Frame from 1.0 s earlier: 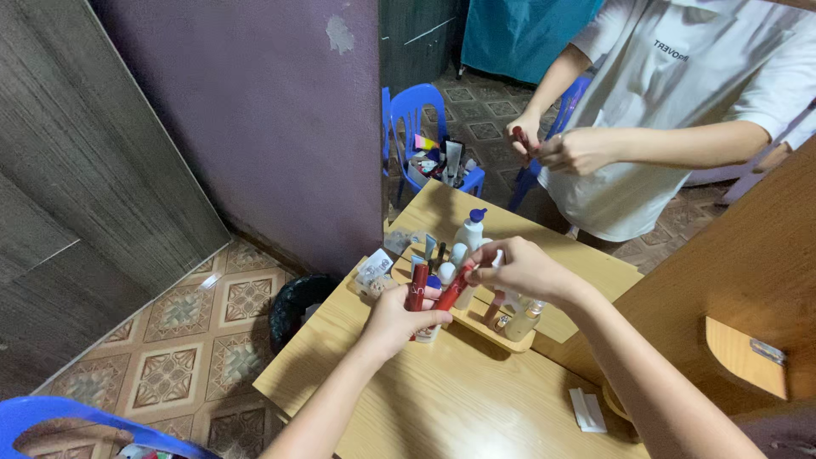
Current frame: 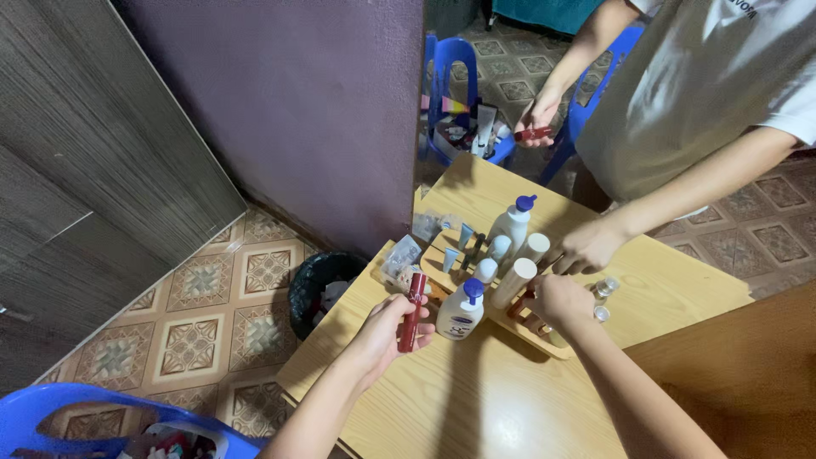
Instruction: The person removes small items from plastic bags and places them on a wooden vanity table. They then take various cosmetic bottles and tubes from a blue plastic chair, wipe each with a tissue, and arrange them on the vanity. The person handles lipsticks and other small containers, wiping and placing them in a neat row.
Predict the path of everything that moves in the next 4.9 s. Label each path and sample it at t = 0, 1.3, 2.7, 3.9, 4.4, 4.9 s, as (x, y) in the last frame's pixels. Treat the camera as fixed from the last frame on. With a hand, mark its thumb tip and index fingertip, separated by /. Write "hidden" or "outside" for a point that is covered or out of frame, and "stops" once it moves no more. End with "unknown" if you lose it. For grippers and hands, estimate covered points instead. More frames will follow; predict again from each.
dark red lipstick tube: (412, 312) (442, 316) (438, 321) (443, 300) (453, 304) (530, 296)
small white tissue: hidden (448, 264) (448, 277) (475, 267) (494, 267) hidden
left hand: (410, 302)/(424, 301) (438, 297)/(441, 275) (435, 276)/(452, 269) (446, 280)/(444, 257) (456, 297)/(443, 271) (452, 280)/(434, 249)
right hand: (528, 305)/(535, 295) (453, 267)/(452, 255) (453, 267)/(453, 256) (491, 266)/(486, 254) (492, 260)/(484, 241) (531, 261)/(539, 250)

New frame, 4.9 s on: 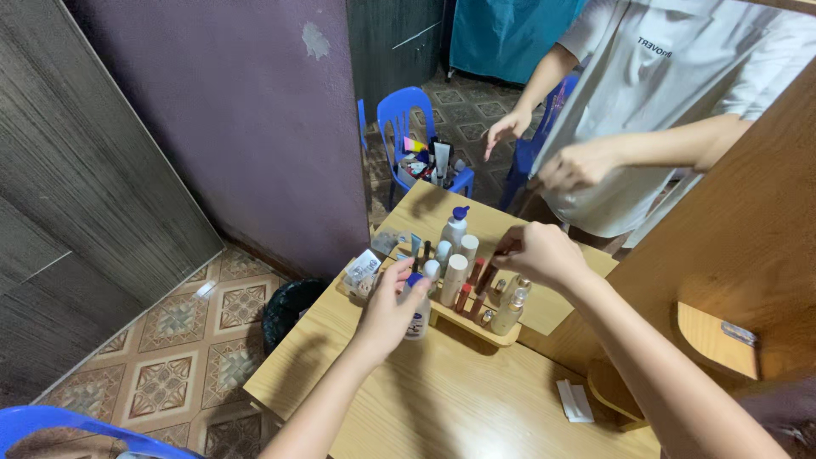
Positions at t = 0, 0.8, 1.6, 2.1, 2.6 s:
dark red lipstick tube: (486, 278) (492, 293) (497, 296) (472, 297) (472, 297)
left hand: (428, 281)/(411, 256) (409, 293)/(407, 279) (405, 297)/(404, 283) (405, 303)/(403, 286) (374, 332)/(378, 324)
right hand: (497, 263)/(504, 254) (507, 287)/(518, 283) (513, 293)/(525, 292) (504, 251)/(518, 268) (389, 304)/(389, 307)

